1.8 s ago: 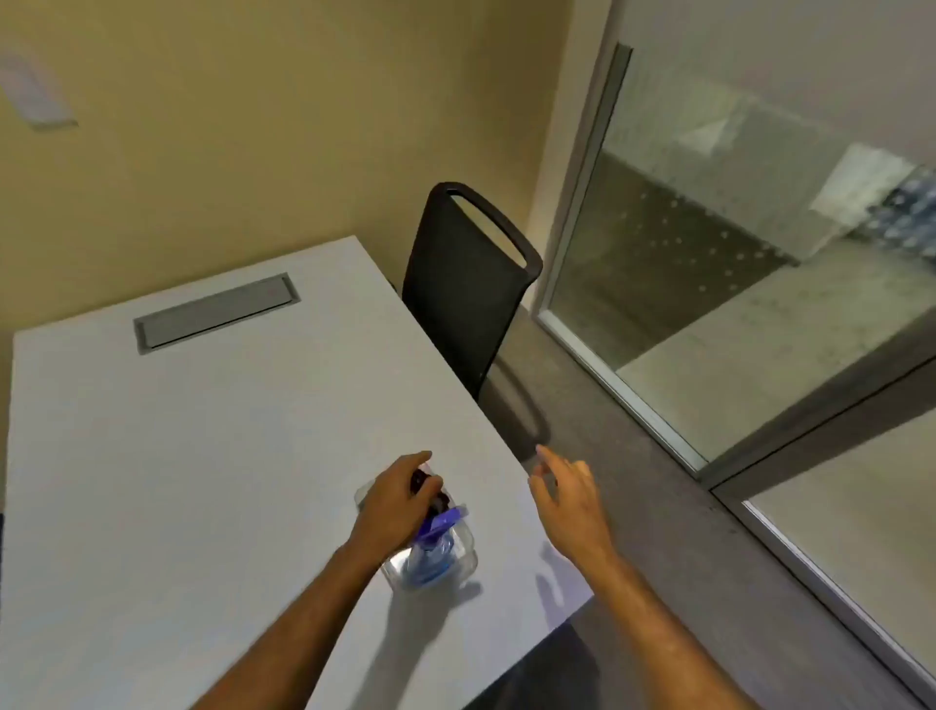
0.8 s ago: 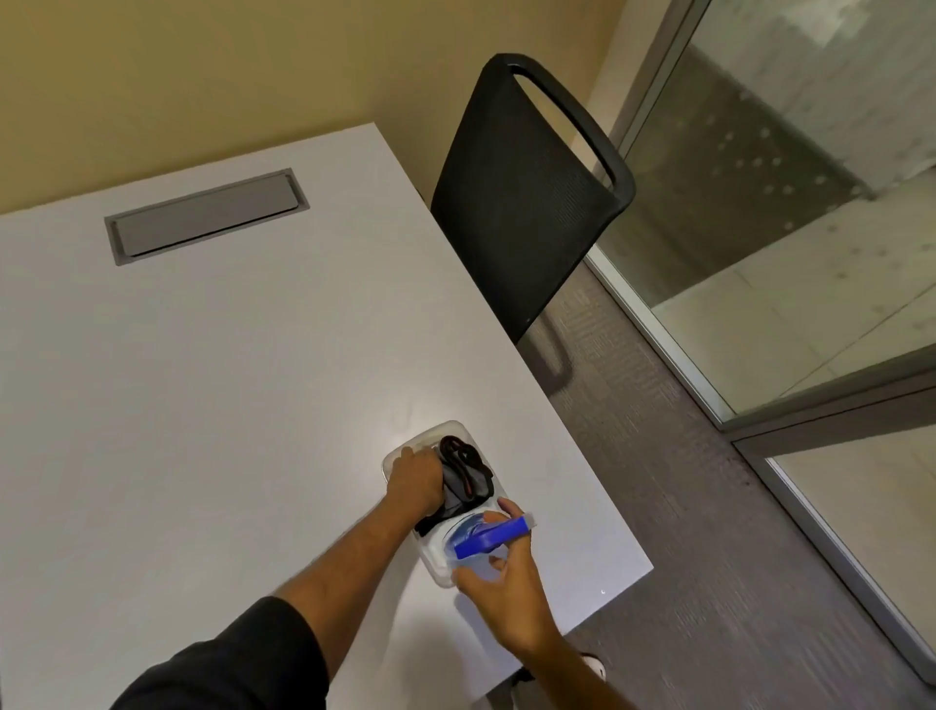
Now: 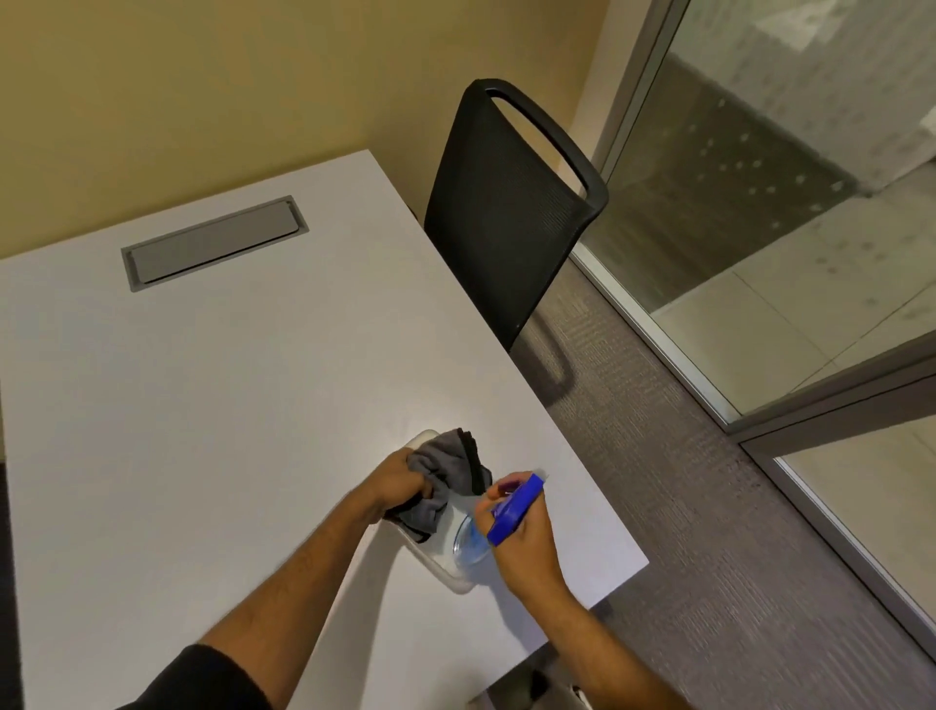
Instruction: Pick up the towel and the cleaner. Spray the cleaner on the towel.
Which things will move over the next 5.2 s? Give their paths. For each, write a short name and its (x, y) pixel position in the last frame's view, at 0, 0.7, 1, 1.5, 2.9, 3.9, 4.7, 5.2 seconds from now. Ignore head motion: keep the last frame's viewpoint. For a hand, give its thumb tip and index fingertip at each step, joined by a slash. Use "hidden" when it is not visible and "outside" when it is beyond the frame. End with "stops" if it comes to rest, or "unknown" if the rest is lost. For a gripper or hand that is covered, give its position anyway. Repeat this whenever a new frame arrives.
gray towel with black trim: (442, 477) (618, 476) (802, 511) outside outside outside outside (874, 416)
blue spray cleaner bottle: (491, 527) (785, 709) outside outside outside outside (913, 694) (778, 637)
left hand: (424, 494)/(434, 483) (631, 506)/(607, 458) (781, 490)/(771, 481) outside outside outside outside (851, 391)/(826, 350)
right hand: (476, 516)/(496, 489) (838, 667)/(817, 651) outside outside outside outside outside outside

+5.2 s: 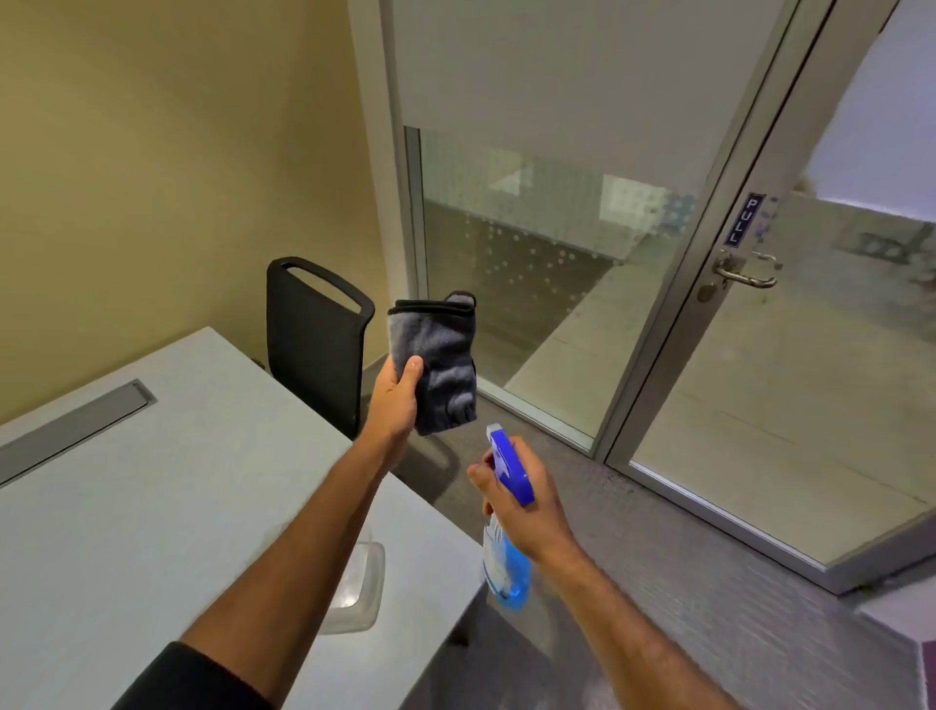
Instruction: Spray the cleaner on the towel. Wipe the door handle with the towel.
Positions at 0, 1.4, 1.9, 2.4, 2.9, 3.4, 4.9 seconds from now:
gray towel with black trim: (436, 363) (428, 392) (593, 347) (729, 314) (736, 278) (783, 241) (744, 267)
blue spray cleaner bottle: (507, 530) (423, 564) (423, 564) hidden hidden hidden hidden
left hand: (416, 354)/(419, 343) (414, 379)/(424, 378) (583, 342)/(586, 338) (717, 312)/(704, 299) (724, 272)/(735, 259) (777, 197)/(792, 189) (761, 192)/(809, 172)
right hand: (471, 467)/(484, 471) (449, 526)/(445, 477) (599, 338)/(602, 347) (735, 309)/(726, 314) (732, 282)/(711, 282) (787, 235)/(782, 241) (739, 282)/(764, 260)

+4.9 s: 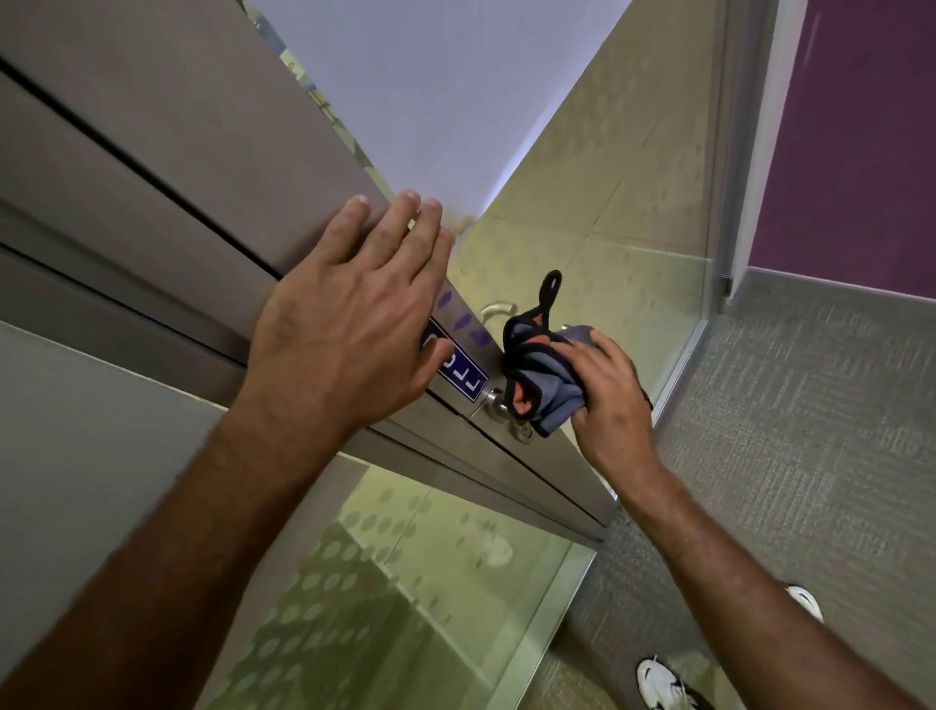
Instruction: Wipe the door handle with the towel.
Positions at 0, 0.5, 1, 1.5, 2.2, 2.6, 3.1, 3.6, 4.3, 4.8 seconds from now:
gray towel with black trim: (550, 376) (560, 391) (588, 334) (605, 341) (535, 392) (555, 432) (532, 401) (537, 443) (574, 424) (559, 380)
left hand: (457, 331)/(439, 209) (461, 347)/(444, 240) (462, 341)/(445, 239) (455, 334)/(436, 242) (451, 333)/(437, 241) (452, 333)/(439, 242) (459, 338)/(449, 241) stops
right hand: (582, 392)/(550, 340) (580, 406)/(555, 365) (589, 336)/(582, 333) (597, 384)/(595, 343) (547, 433)/(532, 397) (573, 474)/(563, 442) (537, 449)/(539, 411) (556, 459)/(534, 430) (573, 429)/(547, 416) (569, 399)/(528, 385)

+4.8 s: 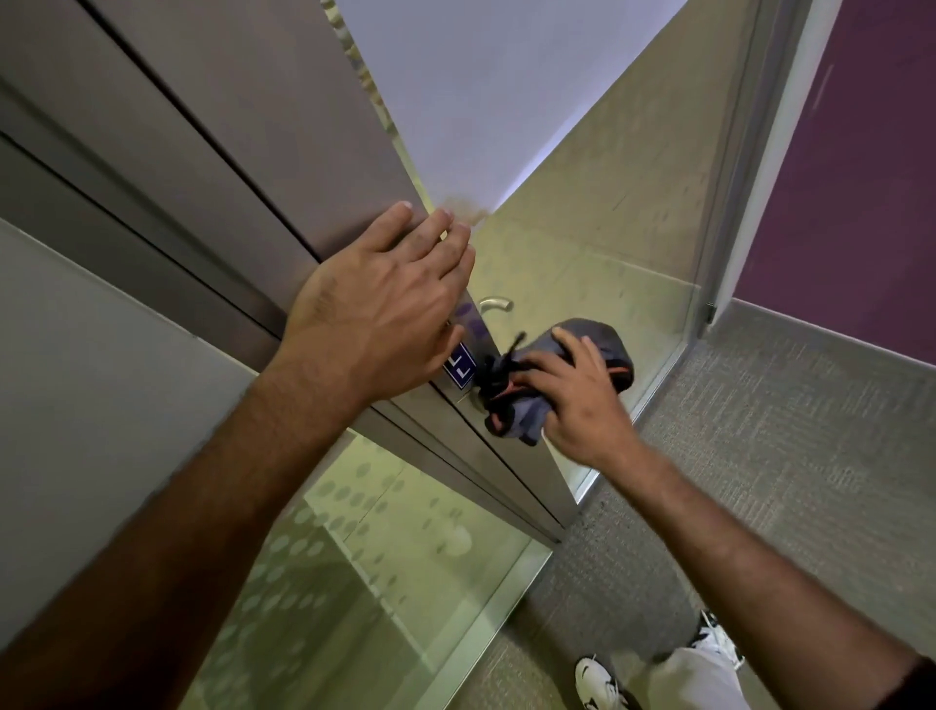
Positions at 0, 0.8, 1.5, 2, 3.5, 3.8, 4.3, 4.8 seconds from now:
gray towel with black trim: (547, 378) (546, 336) (533, 401) (537, 414) (495, 362) (482, 310) (497, 363) (459, 383)
left hand: (468, 322)/(468, 228) (467, 320)/(465, 227) (466, 317)/(469, 230) (463, 312)/(460, 237) (438, 309)/(438, 170) stops
right hand: (554, 397)/(516, 379) (561, 316)/(550, 329) (521, 428)/(518, 415) (552, 422)/(545, 431) (495, 376)/(501, 340) (478, 320)/(499, 273) (500, 356)/(502, 339) (465, 394)/(468, 368)

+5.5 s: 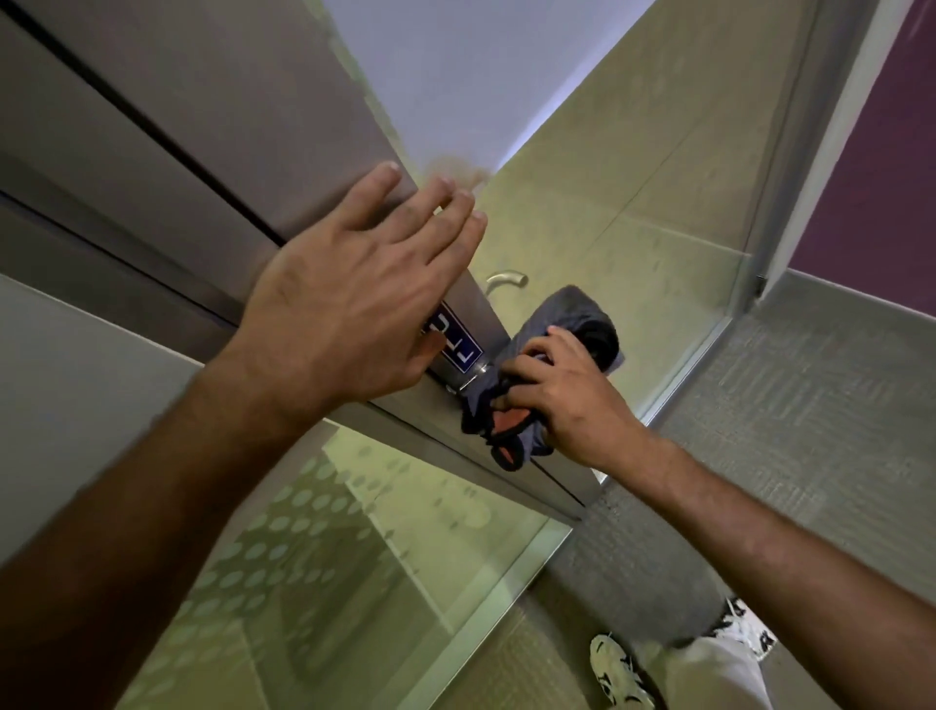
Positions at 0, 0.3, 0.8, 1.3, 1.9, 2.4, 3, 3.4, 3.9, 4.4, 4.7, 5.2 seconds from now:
gray towel with black trim: (529, 369) (562, 321) (589, 332) (588, 414) (554, 372) (525, 383) (631, 308) (530, 401) (530, 416) (513, 412) (532, 438) (553, 411)
left hand: (446, 324)/(474, 196) (464, 341)/(494, 227) (492, 350)/(510, 248) (494, 348)/(511, 248) (473, 344)/(514, 248) (462, 345)/(518, 258) (467, 344)/(512, 255) (449, 335)/(500, 268) (473, 353)/(518, 301) (494, 357)/(527, 298) (483, 361)/(532, 296) (486, 348)/(532, 280)
right hand: (526, 409)/(504, 405) (555, 348)/(542, 327) (580, 322)/(566, 325) (598, 420)/(589, 422) (534, 426)/(524, 419) (493, 425)/(478, 404) (653, 344)/(640, 300) (536, 394)/(521, 376) (519, 415)/(522, 384) (508, 435)/(511, 409) (535, 425)/(537, 420) (569, 395)/(558, 386)

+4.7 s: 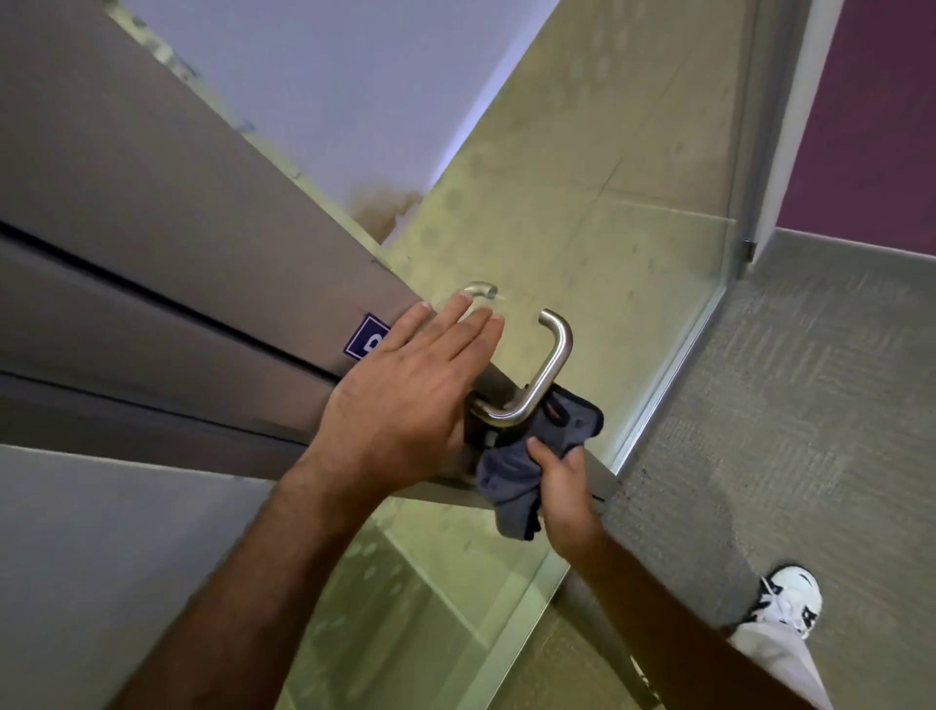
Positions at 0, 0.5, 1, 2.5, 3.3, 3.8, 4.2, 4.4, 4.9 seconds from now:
gray towel with black trim: (526, 454) (542, 425) (532, 347) (549, 420) (480, 392) (522, 383) (668, 170) (554, 307) (492, 451)
left hand: (448, 393)/(493, 314) (445, 383)/(489, 298) (460, 388)/(496, 301) (401, 344)/(407, 231) (342, 301)/(323, 192) (423, 331)/(412, 249) (421, 325)/(412, 250) (429, 326)/(417, 251) (428, 331)/(420, 259)
right hand: (528, 440)/(530, 434) (556, 406)/(544, 397) (553, 358)/(519, 338) (567, 390)/(558, 388) (504, 436)/(480, 430) (553, 386)/(534, 388) (666, 204)/(663, 151) (556, 296)/(538, 298) (513, 428)/(477, 438)

